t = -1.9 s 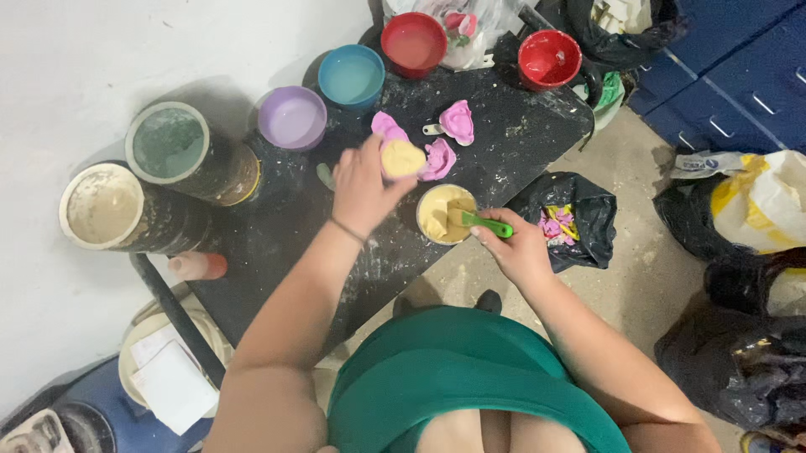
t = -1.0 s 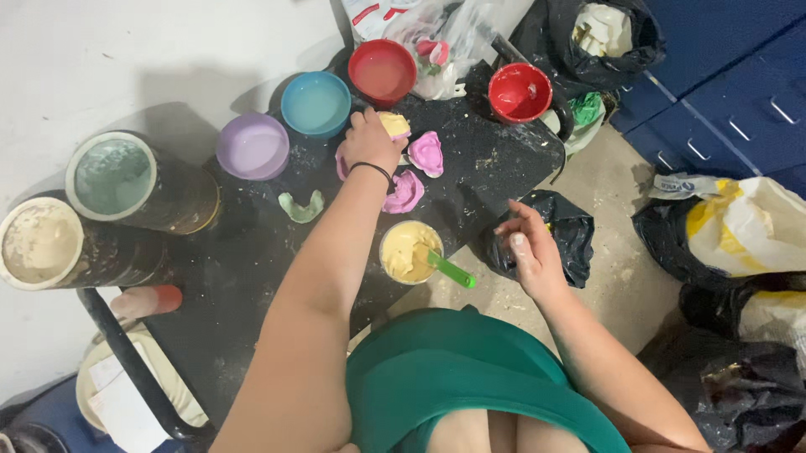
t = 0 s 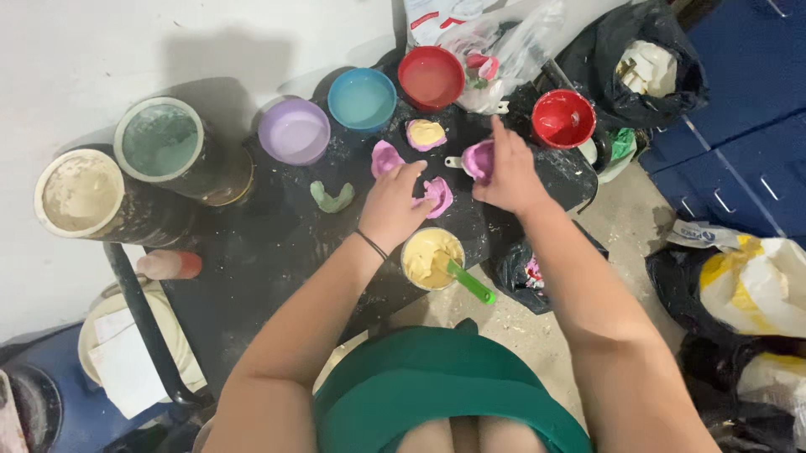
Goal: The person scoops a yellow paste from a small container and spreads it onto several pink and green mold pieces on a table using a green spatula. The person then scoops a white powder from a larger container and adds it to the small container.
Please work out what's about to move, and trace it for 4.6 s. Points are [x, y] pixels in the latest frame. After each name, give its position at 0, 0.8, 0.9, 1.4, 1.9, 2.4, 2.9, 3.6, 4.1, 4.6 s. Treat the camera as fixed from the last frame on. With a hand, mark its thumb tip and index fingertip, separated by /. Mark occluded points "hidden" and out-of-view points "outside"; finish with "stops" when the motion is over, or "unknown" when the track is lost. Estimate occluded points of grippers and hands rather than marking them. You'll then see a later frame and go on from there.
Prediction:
pink dental mold on handled tray: [479, 160] [489, 299] [496, 306] [525, 319] [523, 319] [512, 308] [504, 309] [434, 330] [394, 277] [396, 276]
left hand: [431, 200]/[423, 163] [392, 286]/[412, 271] [396, 286]/[421, 286] [391, 293]/[417, 264] [418, 276]/[420, 281] [430, 296]/[438, 303] [423, 310]/[417, 269] [415, 336]/[428, 323] [378, 296]/[388, 291] [397, 301]/[395, 276]
right hand: [482, 189]/[496, 118] [482, 325]/[532, 261] [488, 335]/[540, 269] [516, 342]/[571, 277] [518, 341]/[562, 277] [511, 330]/[557, 266] [503, 331]/[546, 270] [448, 350]/[433, 321] [487, 291]/[492, 256] [474, 292]/[470, 277]

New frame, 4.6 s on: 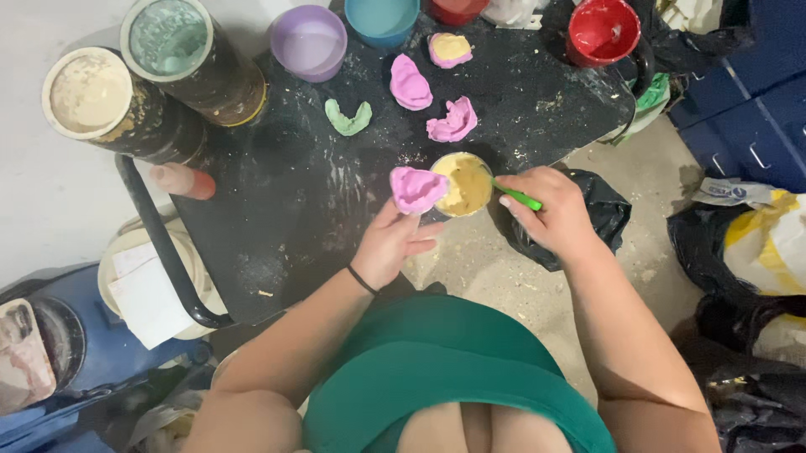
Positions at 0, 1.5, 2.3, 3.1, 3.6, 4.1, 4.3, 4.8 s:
pink dental mold on handled tray: [417, 189] [449, 185] [449, 187] [370, 183] [425, 200] stops
green spatula: [506, 190] [503, 211] [519, 211] [466, 196] [477, 186] stops
left hand: [417, 211]/[416, 191] [434, 204]/[444, 195] [442, 201]/[451, 195] [367, 212]/[376, 198] [408, 218]/[420, 211] [408, 219]/[415, 212] [408, 214]/[414, 209] [410, 214]/[420, 217]
right hand: [502, 198]/[498, 183] [517, 234]/[513, 215] [530, 229]/[528, 212] [462, 201]/[460, 194] [474, 187]/[473, 179] stops

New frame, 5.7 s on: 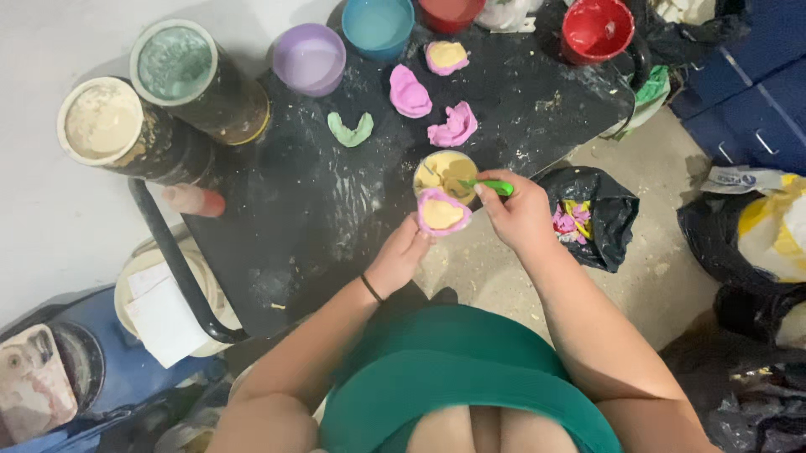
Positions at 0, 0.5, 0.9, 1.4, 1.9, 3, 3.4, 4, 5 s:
left hand: [426, 229]/[435, 223] [417, 222]/[429, 216] stops

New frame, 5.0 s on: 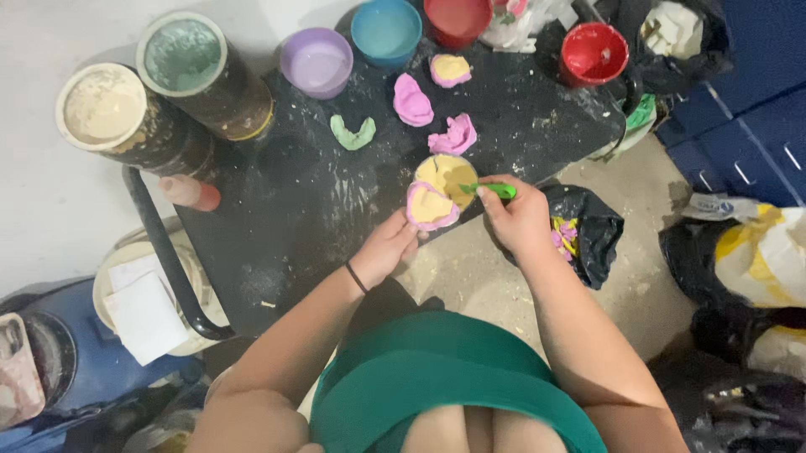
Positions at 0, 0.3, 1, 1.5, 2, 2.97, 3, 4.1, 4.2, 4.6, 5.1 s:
pink dental mold on handled tray: [431, 206] [428, 205] [411, 182] [389, 175] [423, 193] [434, 201] stops
green spatula: [484, 189] [483, 191] [475, 195] [473, 205] [470, 223] [482, 225] [488, 229] [480, 191] stops
left hand: [414, 223]/[427, 218] [412, 223]/[423, 211] [402, 200]/[404, 182] [382, 195]/[390, 175] [405, 216]/[414, 202] [415, 220]/[425, 209] stops
right hand: [484, 193]/[481, 182] [484, 193]/[480, 183] [475, 200]/[470, 189] [496, 203]/[484, 200] [476, 243]/[474, 224] [497, 250]/[496, 231] [496, 251]/[496, 232] [486, 193]/[482, 184] stops

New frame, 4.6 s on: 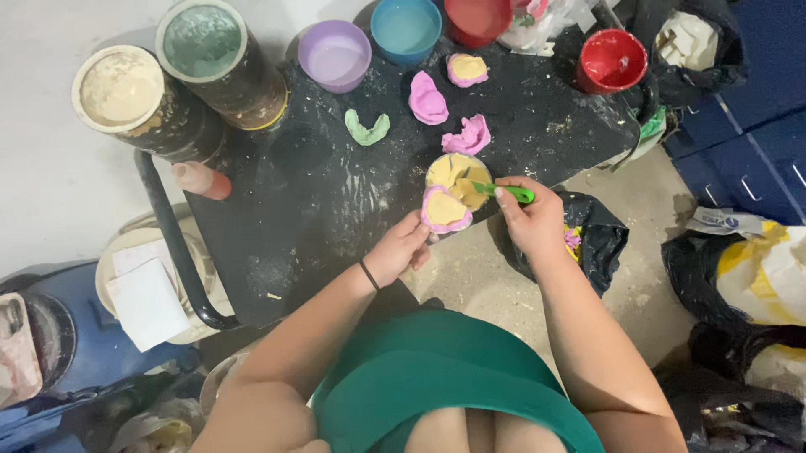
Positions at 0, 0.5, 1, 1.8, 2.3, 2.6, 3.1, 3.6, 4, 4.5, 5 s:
pink dental mold on handled tray: [445, 210] [444, 206] [445, 204] [448, 188] [420, 177] [425, 177] [415, 182] [442, 191] [436, 189] [441, 191] [448, 195]
green spatula: [495, 191] [496, 189] [496, 187] [499, 176] [500, 175] [491, 196] [516, 187] [495, 220] [504, 221] [504, 213] [517, 209]
left hand: [425, 225]/[438, 216] [424, 221]/[437, 213] [424, 218]/[437, 212] [422, 201]/[433, 194] [402, 195]/[411, 184] [414, 195]/[417, 181] [401, 201]/[403, 187] [423, 210]/[434, 203] [418, 209]/[431, 198] [423, 209]/[436, 202] [428, 214]/[440, 209]
right hand: [501, 194]/[499, 184] [503, 192]/[501, 184] [504, 189]/[500, 181] [497, 187]/[497, 171] [505, 179]/[499, 171] [496, 199]/[493, 192] [548, 186]/[535, 183] [500, 246]/[500, 222] [516, 249]/[515, 227] [517, 235]/[519, 216] [530, 229]/[530, 210]

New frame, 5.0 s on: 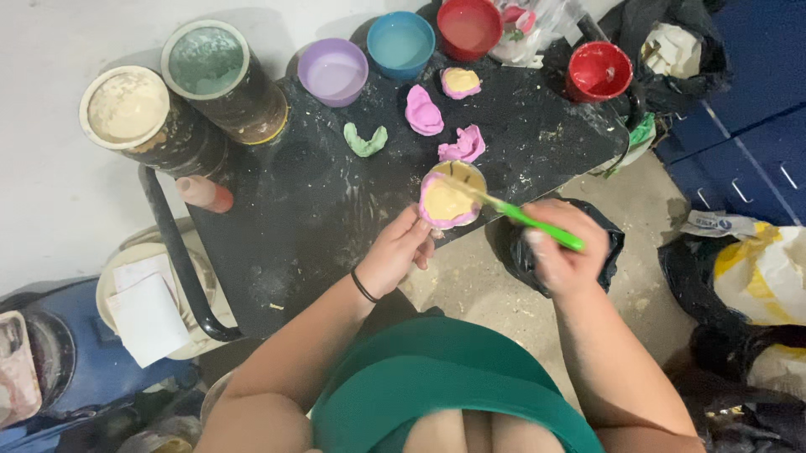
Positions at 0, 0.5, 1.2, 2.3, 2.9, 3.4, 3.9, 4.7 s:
pink dental mold on handled tray: [447, 201] [441, 196] [445, 192] [507, 94] stops
green spatula: [514, 213] [516, 212] [521, 213] [488, 199] [488, 199] [493, 200] [484, 209] [495, 185]
small mixing bowl of yellow paste: [457, 189] [457, 189] [457, 189] [457, 189] [457, 189] [453, 203] [436, 203] [463, 213]
left hand: [428, 220]/[440, 216] [423, 216]/[434, 207] [429, 213]/[439, 206] [482, 114]/[480, 114] [481, 107]/[476, 112] [425, 169]/[426, 171] [416, 176]/[435, 170] [465, 211]/[463, 173]
right hand: [527, 231]/[526, 213] [533, 222]/[529, 206] [536, 226]/[538, 209] [538, 220]/[549, 192] [498, 238]/[514, 192] [497, 187]/[486, 170] [480, 218]/[478, 205] [522, 180]/[509, 175]

